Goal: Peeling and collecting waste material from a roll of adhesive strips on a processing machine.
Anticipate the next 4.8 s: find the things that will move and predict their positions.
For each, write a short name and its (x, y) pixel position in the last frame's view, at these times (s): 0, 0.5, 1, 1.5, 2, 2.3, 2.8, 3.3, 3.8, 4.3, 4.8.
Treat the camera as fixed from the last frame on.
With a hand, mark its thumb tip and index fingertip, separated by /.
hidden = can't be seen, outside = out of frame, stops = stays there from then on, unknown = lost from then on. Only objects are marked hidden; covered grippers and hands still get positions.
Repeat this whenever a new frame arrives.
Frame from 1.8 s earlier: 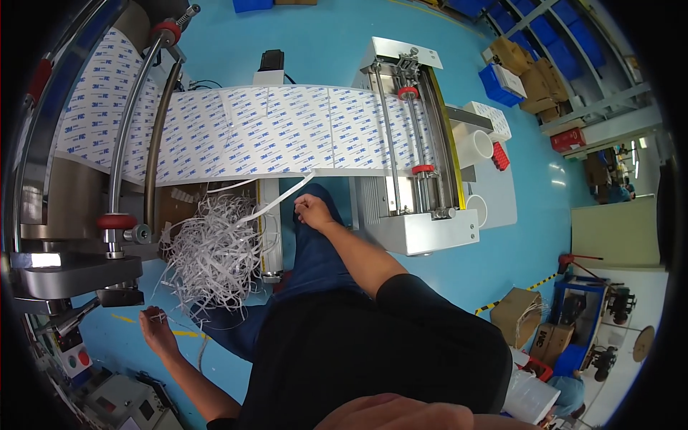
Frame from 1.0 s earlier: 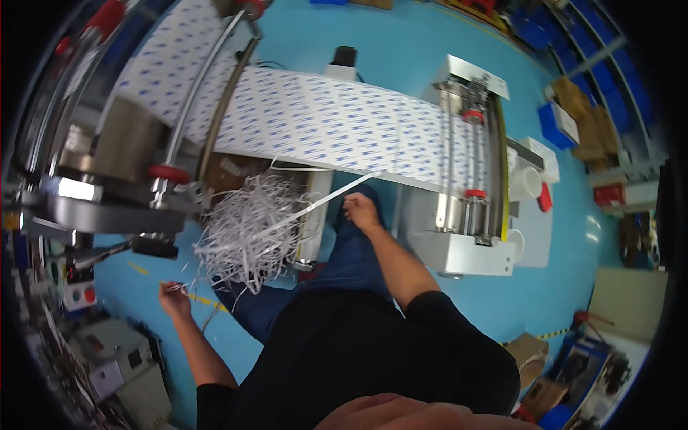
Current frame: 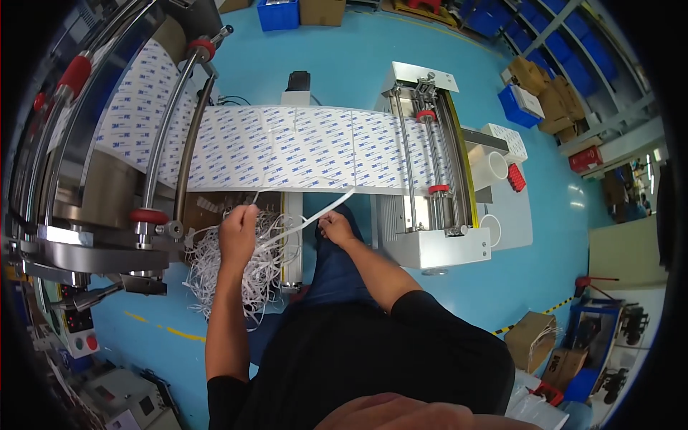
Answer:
thin white waste strip: (256, 199) (214, 226) (207, 245) (215, 251) (190, 258) (167, 263) (159, 263) (156, 270) (129, 281) (139, 261) (135, 259)
cut 3M adhesive sheet: hidden hidden hidden hidden hidden hidden hidden hidden (415, 150) (421, 104) (308, 168)
left hand: (256, 210)/(257, 214) (205, 242)/(206, 243) (205, 261)/(203, 260) (207, 267)/(204, 269) (173, 277)/(175, 281) (149, 282)/(154, 288) (141, 289)/(147, 293) (141, 291)/(146, 295) (110, 306)/(115, 311) (112, 308)/(116, 311) (108, 303)/(114, 302)
right hand: (321, 221)/(319, 220) (317, 221)/(315, 218) (320, 219)/(319, 217) (321, 222)/(318, 218) (305, 240)/(304, 235) (309, 313)/(300, 297) (467, 150)/(466, 150) (449, 149)/(447, 149) (423, 159)/(419, 162) (446, 138)/(451, 133) (374, 170)/(373, 187)

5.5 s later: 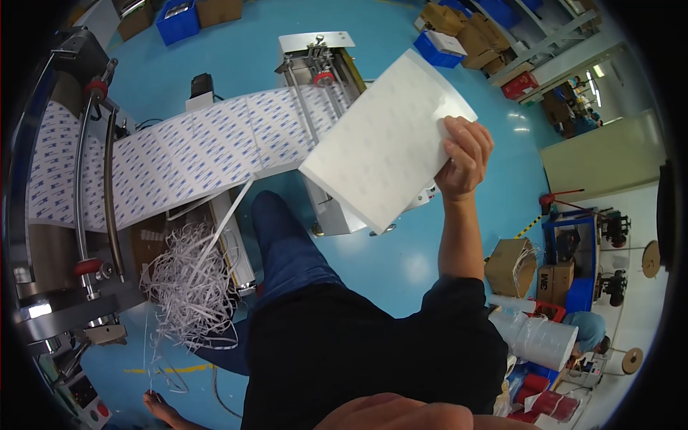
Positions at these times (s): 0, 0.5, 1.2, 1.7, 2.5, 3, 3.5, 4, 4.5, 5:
thin white waste strip: (145, 335) (143, 330) (148, 349) (144, 339) (165, 230) (163, 224) (143, 284) (128, 295) (129, 303) (105, 322)
cut 3M adhesive sheet: (387, 140) (419, 114) hidden hidden hidden hidden hidden hidden hidden hidden
left hand: (143, 395)/(146, 390) (139, 393)/(143, 388) (145, 401)/(147, 397) (140, 407)/(143, 405) (162, 245)/(163, 244) (156, 240)/(155, 240) (142, 300)/(142, 300) (131, 314)/(132, 314) (133, 322)/(132, 322) (109, 335)/(111, 336)
right hand: (436, 135)/(451, 144) (437, 129)/(440, 129) (389, 219)/(369, 211) (152, 258)/(146, 256) (169, 285)/(169, 291) (183, 264)/(181, 265) (200, 269)/(192, 260) (215, 246)/(212, 241) (234, 232)/(234, 230) (178, 308)/(173, 297)

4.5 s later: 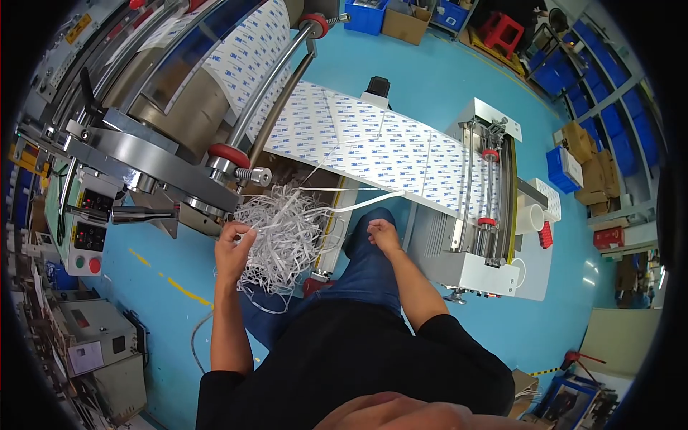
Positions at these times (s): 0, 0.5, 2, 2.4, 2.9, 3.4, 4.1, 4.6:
thin white waste strip: (263, 217) (207, 211) (175, 222) (171, 224) (256, 162) (240, 150) (187, 172) (185, 175)
left hand: (252, 233)/(250, 233) (198, 222)/(199, 224) (162, 234)/(164, 238) (153, 241)/(158, 242) (214, 192)/(213, 186) (237, 158)/(240, 161) (171, 181)/(178, 182) (177, 185)/(177, 187)
right hand: (370, 227)/(369, 225) (308, 252)/(306, 241) (297, 238)/(292, 222) (280, 231)/(278, 217) (284, 231)/(283, 218) (280, 232)/(280, 218) (253, 217)/(255, 206) (255, 215)/(256, 203)

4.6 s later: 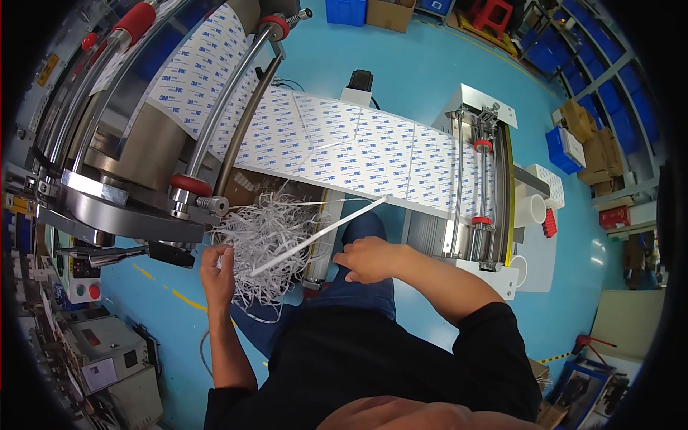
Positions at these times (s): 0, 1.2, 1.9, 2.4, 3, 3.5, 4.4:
thin white waste strip: (239, 236) (191, 254) (190, 256) (184, 260) (172, 253) (165, 246) (140, 238)
left hand: (229, 251)/(229, 252) (176, 271)/(181, 275) (176, 268)/(180, 272) (159, 267)/(163, 270) (146, 267)/(150, 269) (132, 265)/(138, 269) (113, 257)/(116, 257)
right hand: (351, 279)/(345, 262) (312, 266)/(309, 250) (315, 265)/(311, 249) (295, 259)/(292, 244) (267, 249)/(267, 235) (270, 249)/(269, 235) (220, 236)/(221, 222)

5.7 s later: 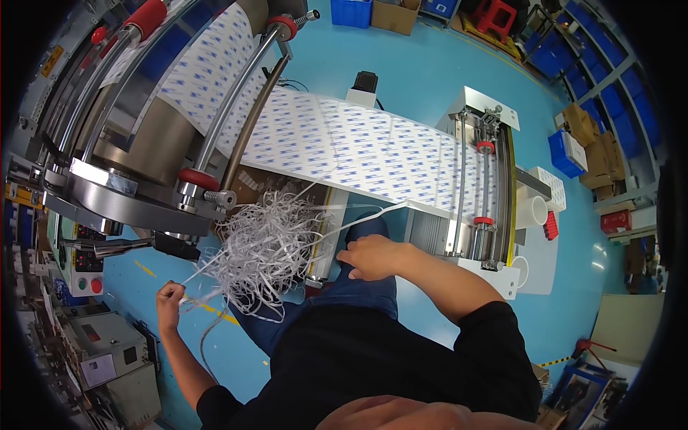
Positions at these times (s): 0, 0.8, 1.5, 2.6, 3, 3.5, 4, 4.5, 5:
thin white waste strip: (206, 266) (182, 262) (200, 248) (227, 211) (226, 177) (175, 192) (167, 207) (164, 209) (144, 219)
left hand: (183, 289)/(184, 291) (148, 294)/(154, 290) (153, 306)/(160, 298) (175, 221)/(172, 213) (206, 177)/(214, 184) (158, 197)/(161, 204) (149, 215)/(154, 220) (146, 216)/(149, 221) (133, 225)/(135, 233)
right hand: (354, 276)/(349, 259) (319, 279)/(314, 260) (243, 193)/(237, 188) (201, 235)/(202, 233) (198, 235)/(195, 228) (223, 211)/(221, 202) (237, 212)/(242, 205) (216, 256)/(216, 240) (215, 247)/(218, 234)

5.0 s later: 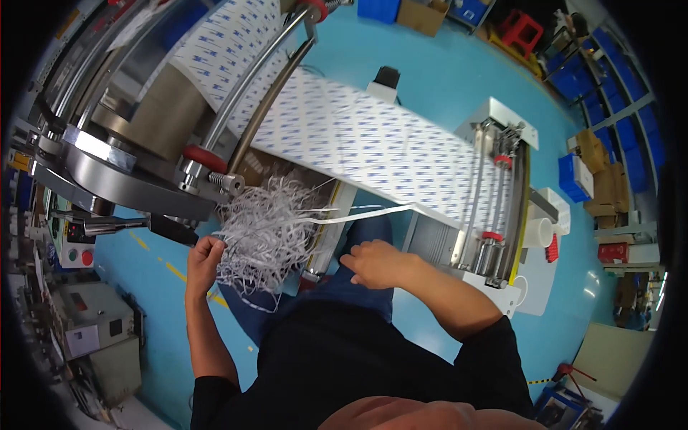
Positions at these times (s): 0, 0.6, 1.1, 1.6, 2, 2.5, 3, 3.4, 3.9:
thin white waste strip: (234, 235) (213, 232) (209, 229) (197, 234) (180, 235) (282, 175) (286, 162) (224, 163) (200, 178)
left hand: (220, 244)/(221, 253) (194, 237)/(197, 244) (194, 236)/(198, 241) (183, 242)/(184, 248) (157, 247)/(162, 252) (202, 207)/(203, 204) (272, 165)/(273, 164) (206, 169)/(207, 165) (179, 183)/(180, 181)
right hand: (356, 284)/(354, 268) (333, 268)/(329, 253) (334, 269)/(329, 253) (325, 267)/(322, 252) (295, 253)/(294, 239) (294, 253)/(292, 239) (293, 253)/(292, 239) (265, 241)/(265, 228) (252, 234)/(252, 221)

